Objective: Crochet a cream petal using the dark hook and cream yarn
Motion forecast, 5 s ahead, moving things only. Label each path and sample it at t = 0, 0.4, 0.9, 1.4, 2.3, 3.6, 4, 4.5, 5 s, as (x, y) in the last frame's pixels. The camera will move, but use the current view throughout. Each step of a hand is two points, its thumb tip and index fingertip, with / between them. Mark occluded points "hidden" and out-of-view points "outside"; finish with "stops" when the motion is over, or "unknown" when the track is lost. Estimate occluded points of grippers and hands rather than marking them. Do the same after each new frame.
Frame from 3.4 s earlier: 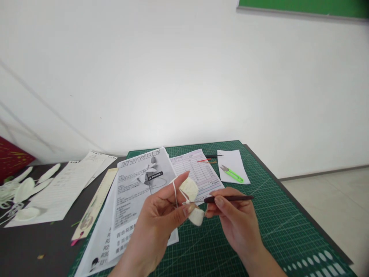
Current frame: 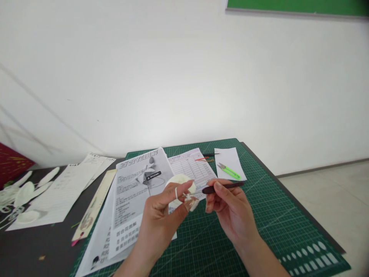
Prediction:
dark crochet hook: (217, 189) (215, 191) (218, 204) (221, 198) (226, 201) stops
cream crocheted petal: (193, 204) (192, 202) (192, 214) (191, 222) (185, 242) (187, 246) (184, 252) stops
left hand: (193, 202)/(193, 184) (193, 198)/(186, 175) (188, 201)/(187, 174) (190, 210)/(189, 176) (182, 227)/(197, 188) (185, 236)/(200, 195) (180, 237)/(201, 198) stops
right hand: (216, 184)/(209, 185) (211, 188)/(205, 186) (207, 205)/(203, 201) (220, 199)/(215, 196) (230, 201)/(224, 204) (229, 195)/(222, 199) (232, 198)/(225, 203) stops

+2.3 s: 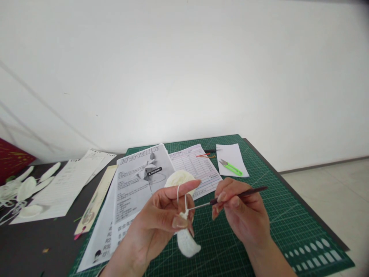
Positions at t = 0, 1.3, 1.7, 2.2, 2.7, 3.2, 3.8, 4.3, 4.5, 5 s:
dark crochet hook: (229, 199) (227, 197) (228, 198) (228, 198) (229, 198) (212, 190) (216, 185) (224, 188) (228, 189) (240, 202)
cream crocheted petal: (186, 240) (188, 245) (185, 251) (187, 251) (185, 253) (194, 212) (197, 216) (197, 218) (196, 216) (196, 213)
left hand: (183, 225)/(198, 185) (186, 234)/(201, 191) (181, 235)/(202, 195) (183, 236)/(203, 195) (181, 235)/(203, 194) (198, 208)/(196, 180) (200, 208)/(197, 181) (201, 211)/(198, 214) (201, 208)/(201, 195) (201, 204)/(195, 211)
right hand: (234, 199)/(227, 202) (232, 193)/(225, 197) (236, 195)/(229, 200) (235, 196)/(228, 200) (236, 195)/(228, 200) (213, 184)/(206, 187) (217, 179)/(210, 187) (225, 182)/(218, 191) (229, 185)/(221, 192) (233, 205)/(223, 205)

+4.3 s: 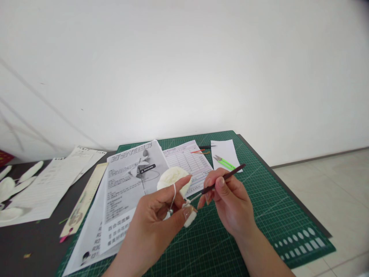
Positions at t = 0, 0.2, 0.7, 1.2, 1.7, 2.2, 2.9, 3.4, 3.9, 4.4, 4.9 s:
dark crochet hook: (217, 184) (221, 185) (233, 198) (221, 231) (223, 223) (209, 223) (210, 223) (198, 227) (222, 226) (236, 209) (209, 182)
cream crocheted petal: (190, 215) (189, 214) (188, 211) (183, 201) (181, 197) (179, 195) (181, 200) (178, 195) (182, 198) (182, 236) (187, 196)
left hand: (194, 208)/(191, 211) (193, 206)/(193, 192) (193, 201)/(188, 209) (184, 197)/(184, 187) (182, 192)/(177, 173) (181, 192)/(174, 174) (183, 195)/(174, 173) (180, 192)/(175, 174) (184, 193)/(181, 199) (187, 234)/(194, 190) (186, 202)/(185, 175)
right hand: (218, 178)/(211, 187) (222, 181)/(214, 188) (226, 201)/(216, 202) (208, 226)/(198, 221) (206, 213)/(197, 210) (198, 215)/(189, 209) (204, 224)/(188, 220) (196, 231)/(183, 220) (210, 223)/(199, 216) (230, 214)/(218, 216) (210, 176)/(202, 179)

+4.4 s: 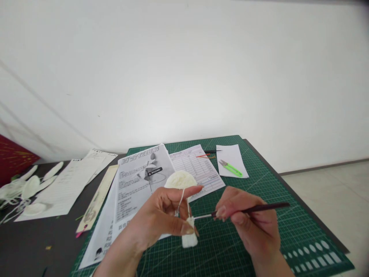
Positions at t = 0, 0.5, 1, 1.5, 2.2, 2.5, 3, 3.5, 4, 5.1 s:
dark crochet hook: (241, 212) (215, 186) (219, 191) (222, 204) (224, 198) (226, 202) (224, 200) (208, 189) stops
cream crocheted petal: (189, 235) (194, 198) (194, 195) (194, 213) (187, 231) (183, 245) (186, 247) (195, 210) (193, 202) (192, 204)
left hand: (194, 234)/(200, 193) (192, 204)/(192, 178) (190, 198)/(185, 175) (191, 202)/(188, 172) (183, 217)/(188, 182) (177, 228)/(190, 190) (186, 239)/(194, 204) (197, 207)/(199, 184) (194, 197)/(193, 183) (196, 199)/(191, 173)
right hand: (235, 216)/(223, 217) (215, 180)/(208, 182) (212, 191)/(209, 186) (211, 204)/(209, 201) (226, 199)/(221, 200) (229, 201)/(224, 204) (227, 193)/(222, 198) (210, 183)/(204, 185) (209, 184)/(203, 185) (205, 187)/(201, 184)

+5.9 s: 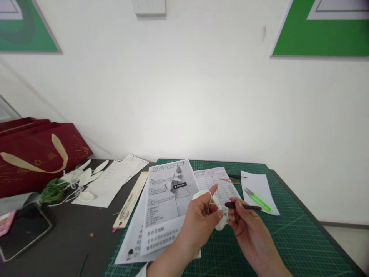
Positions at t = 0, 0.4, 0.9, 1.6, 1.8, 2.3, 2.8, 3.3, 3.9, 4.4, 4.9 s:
dark crochet hook: (238, 205) (239, 206) (240, 207) (242, 207) (250, 207) (260, 212) (270, 220) (263, 214) (252, 213) (259, 216) (257, 215)
cream crocheted petal: (221, 221) (221, 216) (223, 218) (224, 229) (226, 230) (228, 228) (226, 226) (230, 233) (231, 237) (233, 237) (228, 232)
left hand: (226, 213)/(217, 185) (225, 208)/(213, 183) (228, 210)/(214, 183) (233, 220)/(227, 198) (232, 221)/(226, 224) (230, 222)/(224, 226) (226, 220)/(223, 230) (235, 224)/(226, 227) (234, 228)/(228, 231) (236, 231)/(231, 237) (233, 229)/(231, 239)
right hand: (236, 204)/(232, 201) (238, 204)/(233, 201) (238, 203)/(234, 201) (244, 203)/(238, 203) (251, 204)/(243, 208) (261, 208)/(254, 213) (268, 220)/(259, 222) (264, 213)/(256, 215) (254, 207)/(246, 211) (262, 208)/(257, 216) (259, 207)/(255, 214)

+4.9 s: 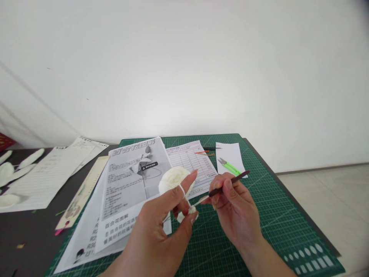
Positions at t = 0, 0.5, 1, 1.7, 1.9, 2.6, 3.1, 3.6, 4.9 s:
dark crochet hook: (221, 189) (229, 192) (237, 198) (242, 204) (244, 210) (230, 231) (228, 229) (220, 227) (228, 204)
cream crocheted petal: (188, 215) (183, 216) (182, 214) (181, 212) (181, 211) (179, 210) (186, 204) (185, 203) (173, 204)
left hand: (195, 209)/(192, 222) (191, 210)/(189, 223) (192, 207)/(192, 215) (190, 205)/(196, 199) (189, 204)/(198, 178) (186, 200)/(195, 173) (186, 195)/(189, 175) (184, 192)/(185, 191) (180, 192)/(187, 167)
right hand: (225, 180)/(220, 189) (233, 184)/(225, 194) (236, 196)/(226, 201) (236, 205)/(224, 206) (234, 211)/(222, 209) (218, 224)/(206, 220) (216, 217)/(206, 213) (213, 221)/(203, 216) (212, 205)/(206, 199)

